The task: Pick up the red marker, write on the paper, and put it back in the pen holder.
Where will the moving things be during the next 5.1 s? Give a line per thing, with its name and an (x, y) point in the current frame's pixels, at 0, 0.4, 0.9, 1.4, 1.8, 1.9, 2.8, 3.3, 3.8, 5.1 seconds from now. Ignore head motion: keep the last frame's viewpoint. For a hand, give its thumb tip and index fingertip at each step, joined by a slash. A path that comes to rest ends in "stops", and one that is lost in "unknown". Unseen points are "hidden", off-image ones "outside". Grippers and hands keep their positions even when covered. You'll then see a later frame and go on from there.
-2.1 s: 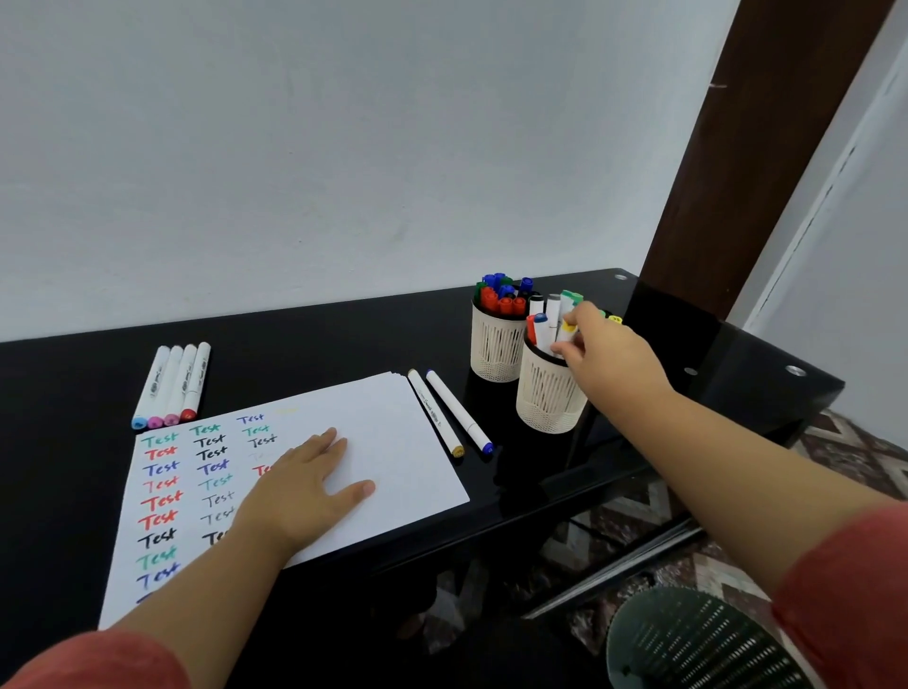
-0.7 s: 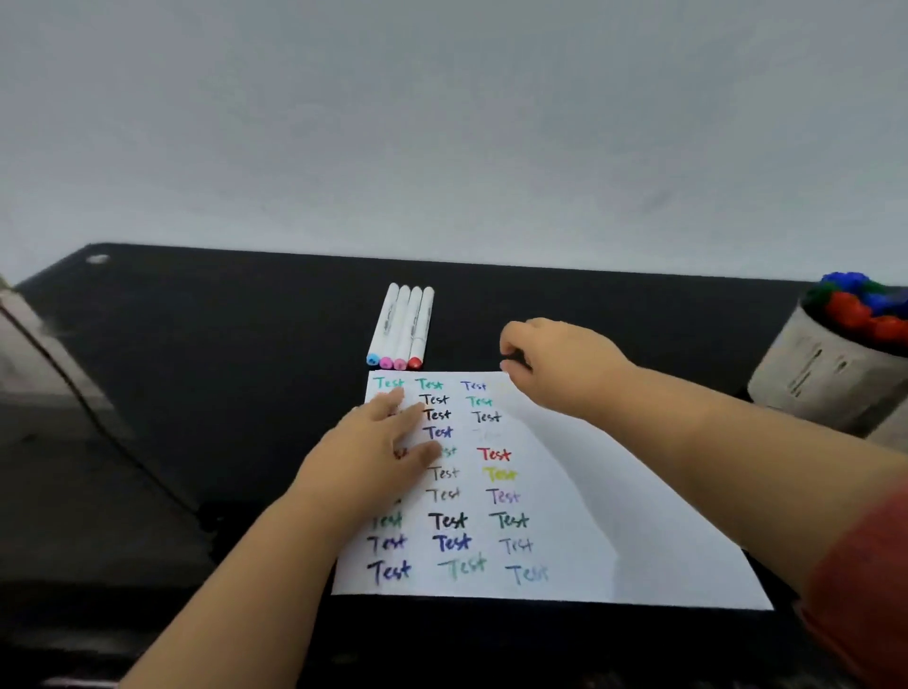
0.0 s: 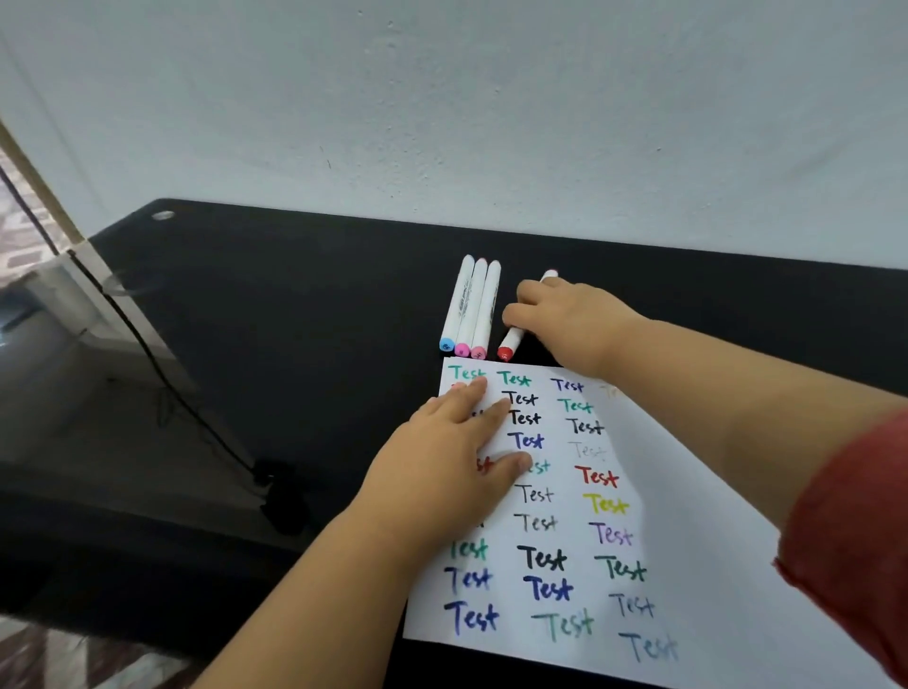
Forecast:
white marker with red ends: (522, 321) (636, 315) (726, 438) (684, 439) (742, 397) (718, 391) (691, 457) (729, 450) (840, 441) (742, 375)
left hand: (529, 440)/(509, 372) (543, 438)/(514, 362) (604, 452)/(606, 429) (606, 464)/(632, 469) (596, 444)/(585, 422) (608, 432)/(595, 416) (587, 468)/(598, 465) (624, 496)/(627, 504) (581, 454)/(581, 449) (565, 418)/(562, 401)
right hand: (546, 327)/(498, 309) (632, 317)/(636, 308) (758, 416)/(740, 407) (666, 426)/(652, 411) (726, 391)/(692, 364) (720, 391)/(679, 364) (697, 410)/(703, 439) (648, 417)/(635, 451) (763, 394)/(775, 436) (671, 361)/(694, 393)

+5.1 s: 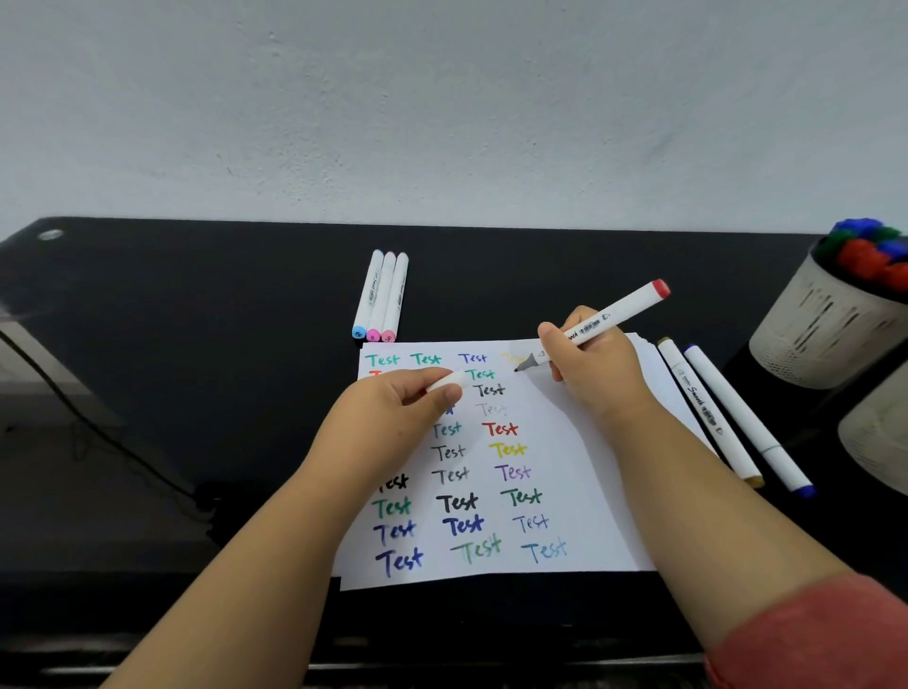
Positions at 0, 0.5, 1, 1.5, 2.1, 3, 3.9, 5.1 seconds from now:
white marker with red ends: (594, 325) (602, 323) (608, 321) (612, 321) (615, 309) (588, 394) (528, 406) (723, 397)
left hand: (455, 378)/(456, 365) (458, 379)/(463, 373) (457, 380)/(456, 367) (457, 381)/(456, 368) (470, 390)/(471, 383) (503, 419)/(522, 403) (449, 402)/(466, 373) (530, 451)/(496, 385)
right hand: (545, 322)/(563, 346) (553, 321)/(571, 344) (565, 326)/(585, 344) (571, 327)/(589, 343) (566, 305)/(572, 328) (566, 393)/(550, 392) (571, 413)/(578, 396) (758, 435)/(739, 390)

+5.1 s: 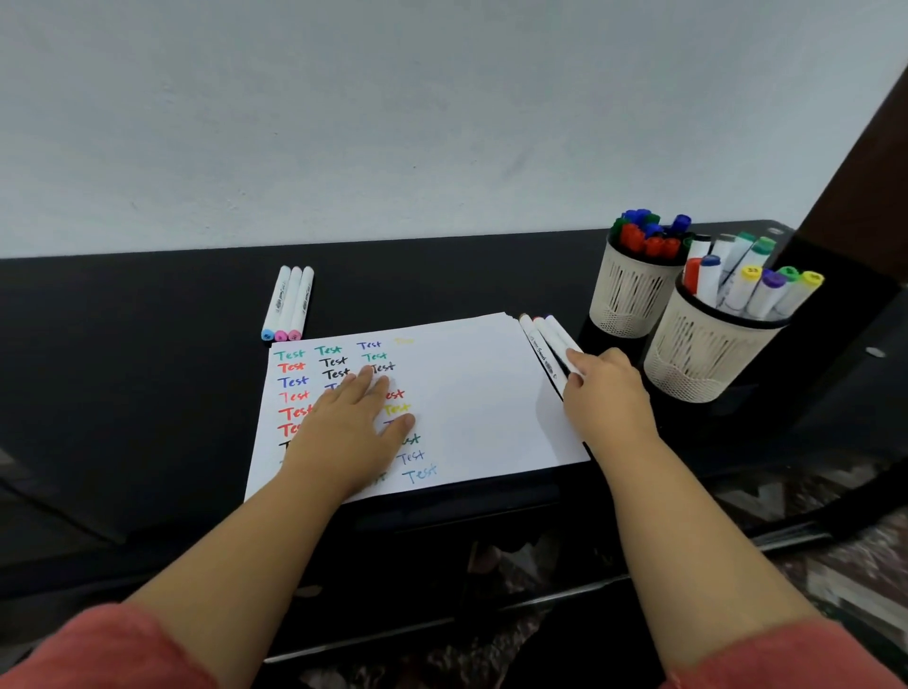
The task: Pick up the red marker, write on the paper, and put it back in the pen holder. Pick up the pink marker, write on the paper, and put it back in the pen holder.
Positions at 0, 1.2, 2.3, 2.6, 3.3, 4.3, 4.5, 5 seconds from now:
white marker with pink ends: (302, 303) (302, 303) (349, 282) (396, 328) (413, 368) (472, 331) (477, 328) (472, 295)
left hand: (410, 406)/(384, 361) (329, 395)/(311, 353) (324, 398)/(305, 357) (332, 384)/(308, 348) (356, 399)/(361, 384) (343, 394)/(347, 429) (329, 388)/(332, 400) (342, 346)/(342, 335)
right hand: (579, 371)/(569, 342) (384, 310)/(377, 301) (349, 280)/(343, 277) (425, 309)/(423, 303) (381, 360)/(378, 381) (437, 321)/(432, 335) (446, 316)/(443, 335) (423, 297)/(437, 304)

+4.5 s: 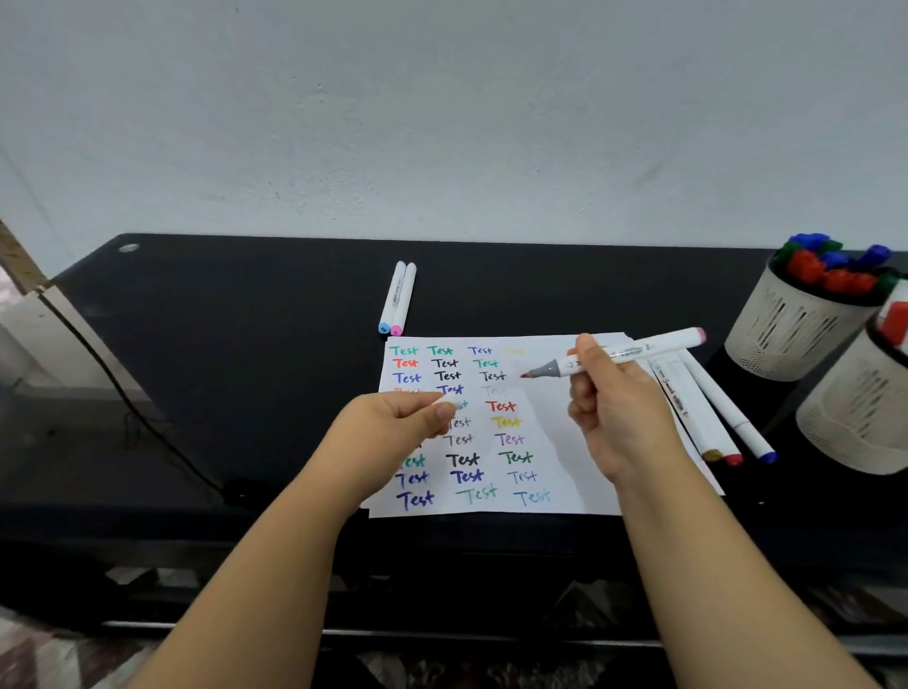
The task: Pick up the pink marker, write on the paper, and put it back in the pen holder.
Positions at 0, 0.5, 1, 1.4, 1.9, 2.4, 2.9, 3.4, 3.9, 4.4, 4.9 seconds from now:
white marker with pink ends: (614, 354) (602, 314) (577, 329) (584, 328) (590, 327) (596, 327) (602, 325) (597, 308) (573, 349) (546, 354) (539, 357)
left hand: (457, 397)/(458, 409) (468, 353)/(465, 341) (461, 355)/(457, 342) (462, 358)/(460, 344) (466, 359)/(462, 346) (464, 360)/(465, 349) (465, 361)/(466, 350) (467, 365)/(465, 350) (501, 388)/(508, 371) (488, 378)/(491, 355) (489, 375)/(496, 374)
right hand: (579, 336)/(575, 356) (547, 310)/(562, 320) (536, 324)/(553, 343) (546, 329)/(565, 343) (553, 328)/(570, 342) (561, 331)/(579, 342) (566, 330)/(581, 340) (551, 304)/(567, 320) (527, 340)/(554, 366) (518, 350)/(514, 352) (519, 351)/(511, 362)

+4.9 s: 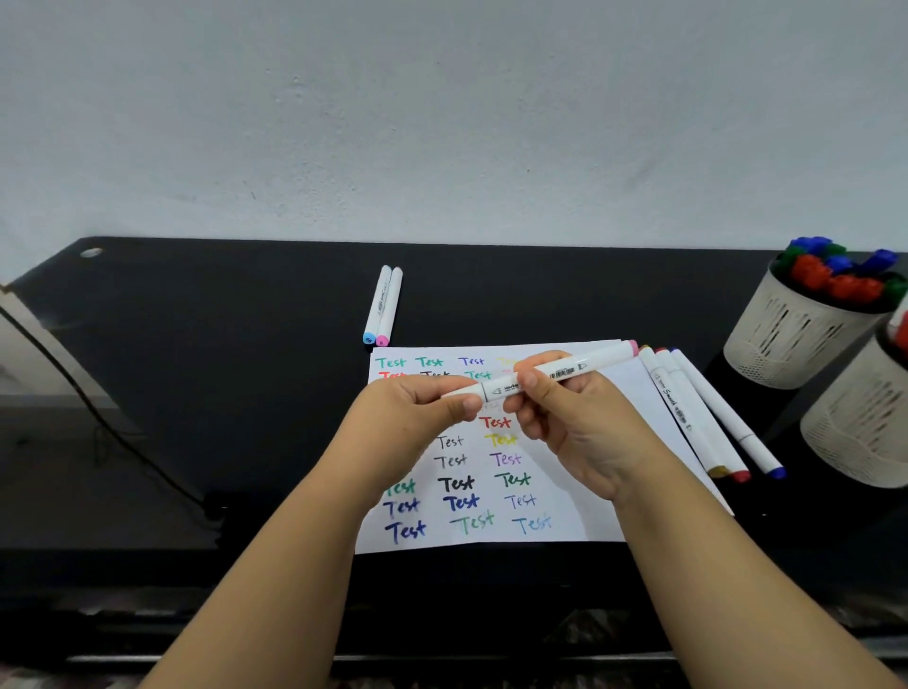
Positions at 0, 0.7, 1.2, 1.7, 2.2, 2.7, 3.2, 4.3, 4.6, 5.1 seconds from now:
white marker with pink ends: (539, 375) (525, 366) (906, 375) outside outside outside outside stops
white marker with pink ends: (390, 307) (390, 307) (390, 307) (390, 307) (390, 307) (390, 307) (390, 307) (417, 311) (450, 310) (526, 392)
left hand: (483, 393)/(492, 393) (489, 385)/(499, 376) (642, 441)/(617, 392) (652, 452)/(610, 386) (651, 451)/(612, 386) (653, 451)/(612, 388) (528, 436)/(504, 385) (438, 418)/(426, 363) (436, 419)/(426, 368) (469, 417)/(454, 376)
right hand: (515, 366)/(507, 379) (511, 376)/(506, 367) (865, 366)/(872, 358) outside outside outside (655, 338)/(650, 331) (424, 320)/(391, 309) (458, 314)/(441, 300) (556, 368)/(556, 367)

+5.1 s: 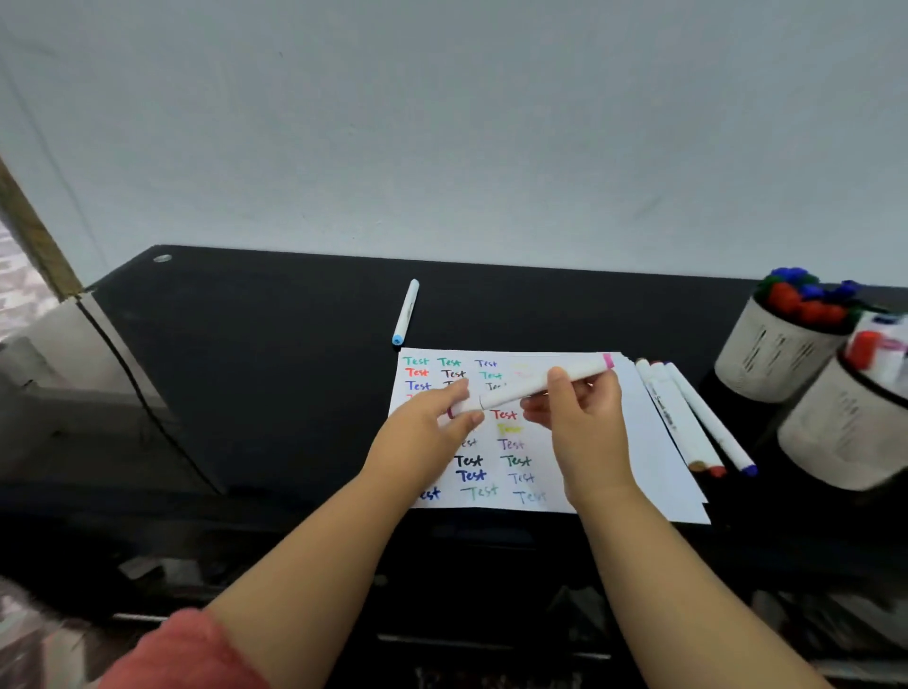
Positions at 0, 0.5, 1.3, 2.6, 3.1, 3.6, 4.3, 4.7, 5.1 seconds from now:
white marker with pink ends: (531, 386) (541, 395) (548, 390) (590, 344) (589, 349) (590, 350) (599, 349) (606, 347) (607, 348)
left hand: (481, 404)/(471, 371) (497, 415)/(508, 425) (499, 419)/(502, 425) (468, 383)/(467, 373) (477, 384)/(474, 375) stops
right hand: (556, 366)/(556, 366) (564, 360)/(547, 386) (519, 376)/(514, 398) (552, 340)/(554, 354) (550, 348)/(554, 358) (554, 349)/(558, 362) (565, 352)/(567, 361) stops

